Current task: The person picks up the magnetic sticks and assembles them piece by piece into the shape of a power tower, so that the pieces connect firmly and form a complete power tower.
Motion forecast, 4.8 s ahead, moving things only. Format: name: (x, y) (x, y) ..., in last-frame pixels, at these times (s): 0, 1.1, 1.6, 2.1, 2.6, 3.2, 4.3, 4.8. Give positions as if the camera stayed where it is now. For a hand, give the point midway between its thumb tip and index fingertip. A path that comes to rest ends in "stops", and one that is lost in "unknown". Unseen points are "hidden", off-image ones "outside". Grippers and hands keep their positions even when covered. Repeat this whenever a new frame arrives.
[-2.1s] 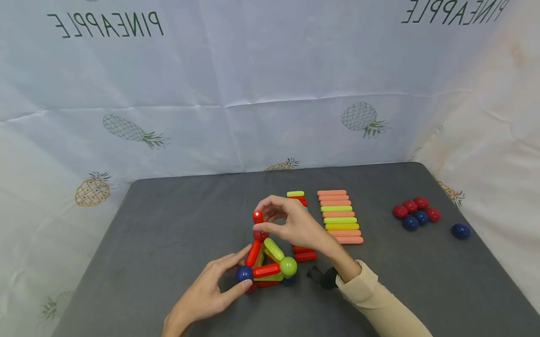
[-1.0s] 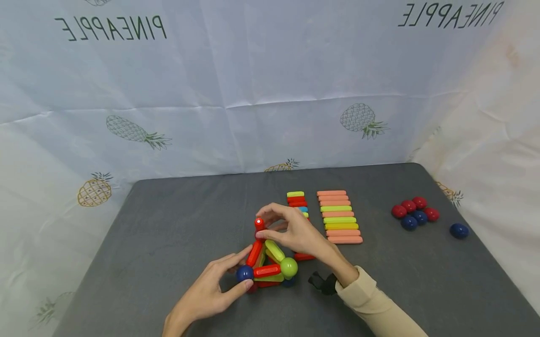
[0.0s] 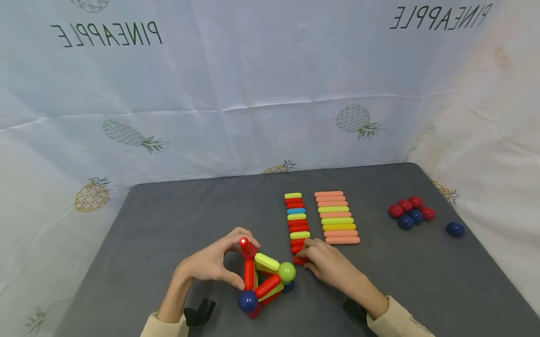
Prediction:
magnetic stick-and-ball tower: (262, 277) (267, 275) (267, 275) (268, 275) (269, 275) (268, 273) (264, 277) (256, 263)
short red magnetic stick: (246, 246) (240, 272) (240, 272) (241, 274) (241, 275) (242, 275) (244, 280) (239, 267)
short red magnetic stick: (301, 261) (270, 230) (271, 233) (271, 233) (269, 235) (269, 236) (260, 240) (241, 229)
short red magnetic stick: (298, 249) (298, 249) (298, 249) (298, 249) (298, 249) (298, 249) (299, 252) (279, 240)
left hand: (252, 267) (252, 283) (252, 283) (254, 285) (253, 284) (244, 257) (263, 251) (246, 239)
right hand: (302, 267) (266, 236) (266, 240) (266, 240) (265, 241) (288, 235) (293, 257) (275, 245)

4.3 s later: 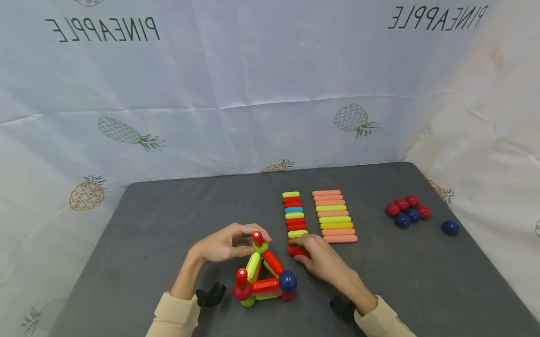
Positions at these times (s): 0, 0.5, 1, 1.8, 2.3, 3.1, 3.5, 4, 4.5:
magnetic stick-and-ball tower: (262, 276) (255, 262) (260, 259) stops
short red magnetic stick: (242, 279) (237, 266) (238, 256) stops
short red magnetic stick: (258, 239) (239, 228) (257, 222) stops
short red magnetic stick: (297, 251) (277, 239) (280, 253) stops
blue magnetic ball: (451, 227) (451, 227) (451, 227) (451, 227) (451, 227) (447, 229) (443, 231) (414, 202) (289, 202)
left hand: (261, 250) (244, 238) (241, 231) (243, 268) (242, 270) (243, 273) (243, 272) (243, 268) (241, 267)
right hand: (291, 255) (273, 244) (275, 260) (275, 263) (374, 210) (449, 230) (442, 229) (412, 202) (284, 207)

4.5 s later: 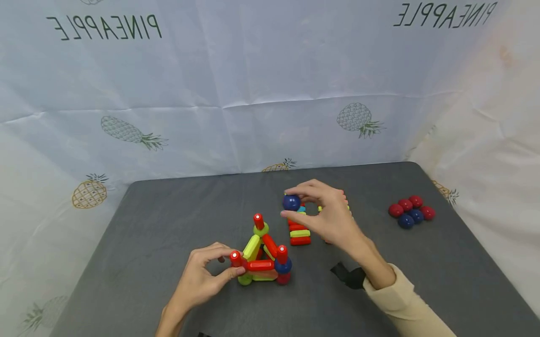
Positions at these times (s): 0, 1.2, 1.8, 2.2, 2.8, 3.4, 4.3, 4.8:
blue magnetic ball: (291, 202) (256, 211) stops
red magnetic ball: (428, 213) (428, 213) (428, 214) (429, 214) (434, 213) (375, 180) (231, 250) (231, 251)
right hand: (286, 208) (254, 213) (391, 185) (434, 206) (435, 211) (373, 182) (220, 259) (229, 249)

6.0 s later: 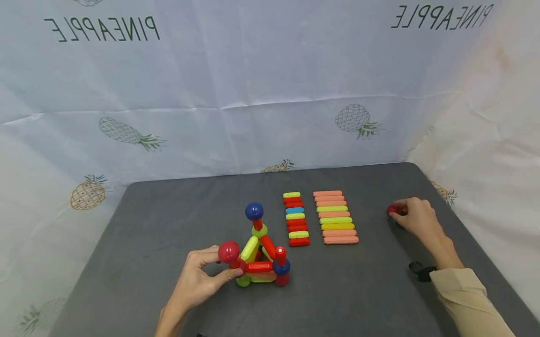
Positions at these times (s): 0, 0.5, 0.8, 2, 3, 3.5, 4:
red magnetic ball: (394, 211) (389, 215) (385, 215) (279, 245) stops
long peach magnetic stick: (341, 241) (341, 241) (341, 241) (341, 241) (337, 241) (340, 248) (327, 232)
right hand: (395, 212) (391, 218) (385, 217) (275, 251) (333, 240) (334, 252) (318, 236)

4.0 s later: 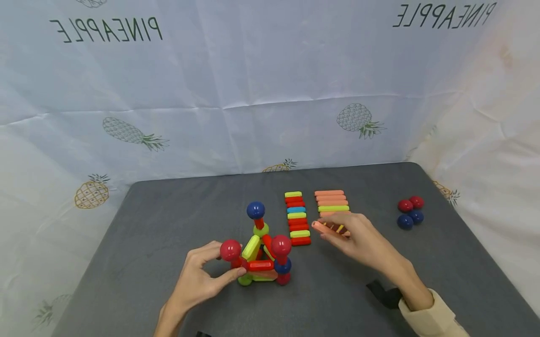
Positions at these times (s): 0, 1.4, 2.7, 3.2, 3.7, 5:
magnetic stick-and-ball tower: (259, 254) (253, 255) (243, 248) (245, 251) (255, 266) (251, 258)
short red magnetic stick: (259, 224) (259, 224) (259, 223) (266, 235) hidden hidden
blue magnetic ball: (256, 211) (256, 211) (256, 209) (264, 221) (281, 258) hidden
red magnetic ball: (230, 250) (229, 251) (212, 222) (218, 220) (247, 223) (251, 216)
red magnetic ball: (281, 245) hidden (242, 255) (234, 263) (228, 273) (228, 259)
long peach magnetic stick: (328, 231) (255, 257) (225, 240) (227, 241) (242, 252) (245, 239)
long peach magnetic stick: (339, 232) (339, 232) (335, 232) (336, 241) (300, 208) (256, 263)
left hand: (242, 267) (241, 268) (229, 249) (241, 254) (249, 265) (232, 263)
right hand: (319, 235) (245, 263) (330, 238) (331, 245) (293, 216) (245, 271)

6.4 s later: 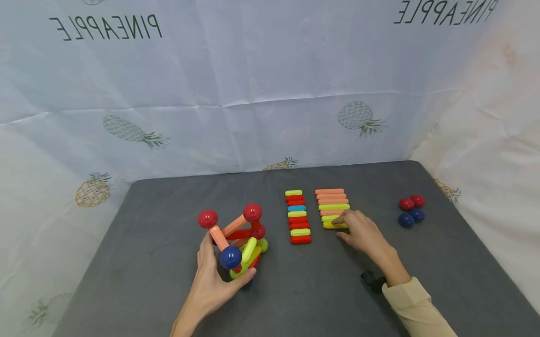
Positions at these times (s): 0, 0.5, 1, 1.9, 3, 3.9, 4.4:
magnetic stick-and-ball tower: (238, 244) (248, 258) (251, 260) (245, 257) (252, 260) (257, 260) (259, 262)
blue magnetic ball: (230, 257) (221, 267) (221, 264) (221, 264) (222, 264) (228, 266) (232, 271)
red magnetic ball: (252, 213) (273, 250) (274, 261) hidden (276, 261) (283, 261) (286, 260)
red magnetic ball: (208, 219) (242, 218) (252, 220) (252, 220) stops
long peach magnetic stick: (234, 226) (257, 242) (263, 246) hidden (264, 246) (268, 247) (269, 248)
long peach magnetic stick: (219, 238) (237, 247) (242, 248) (243, 242) (243, 244) (248, 245) (249, 248)
long yellow magnetic stick: (337, 225) (337, 234) (274, 225) (251, 269) (252, 270) (258, 272) (261, 273)
short red magnetic stick: (301, 240) (301, 240) (301, 240) (301, 240) (301, 240) (299, 246) (284, 224)
left hand: (231, 249) (243, 265) (249, 267) (221, 268) (243, 275) (249, 273) (254, 275)
right hand: (337, 234) (333, 237) (269, 227) (242, 274) (304, 246) (296, 251) (278, 232)

